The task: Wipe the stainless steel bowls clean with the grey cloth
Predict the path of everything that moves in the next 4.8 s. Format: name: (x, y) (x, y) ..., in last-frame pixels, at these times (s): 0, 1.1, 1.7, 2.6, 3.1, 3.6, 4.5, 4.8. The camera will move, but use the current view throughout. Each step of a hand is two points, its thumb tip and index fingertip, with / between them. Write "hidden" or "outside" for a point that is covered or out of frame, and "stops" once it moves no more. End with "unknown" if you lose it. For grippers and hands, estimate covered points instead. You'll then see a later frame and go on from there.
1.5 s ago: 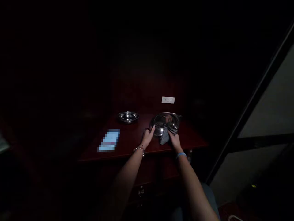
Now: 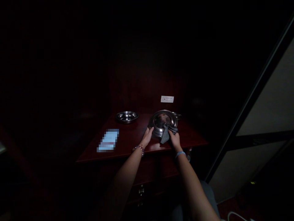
left hand: (153, 127)/(154, 124) (159, 132)/(156, 125) (156, 128)/(155, 126) (155, 126)/(156, 128) (161, 134)/(160, 130) (156, 128)/(156, 129) (158, 133)/(159, 129) (157, 132)/(158, 129)

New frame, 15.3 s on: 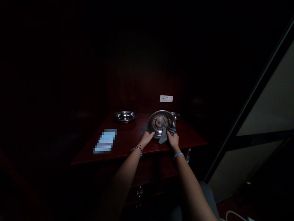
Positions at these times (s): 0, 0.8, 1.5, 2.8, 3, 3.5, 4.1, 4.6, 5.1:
left hand: (155, 132)/(156, 130) (156, 132)/(157, 129) (151, 128)/(152, 125) (152, 126)/(154, 126) (151, 125)/(153, 124) (159, 133)/(159, 129) (153, 127)/(153, 125) stops

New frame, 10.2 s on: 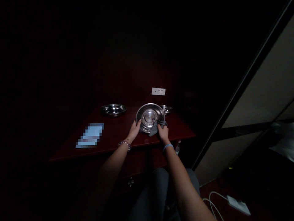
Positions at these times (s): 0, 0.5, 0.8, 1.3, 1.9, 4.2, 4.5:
right hand: (158, 124)/(157, 125) (158, 124)/(157, 125) (159, 124)/(158, 125) (159, 124)/(158, 125) (158, 124)/(157, 125) (151, 124)/(151, 126) (153, 124)/(153, 125)

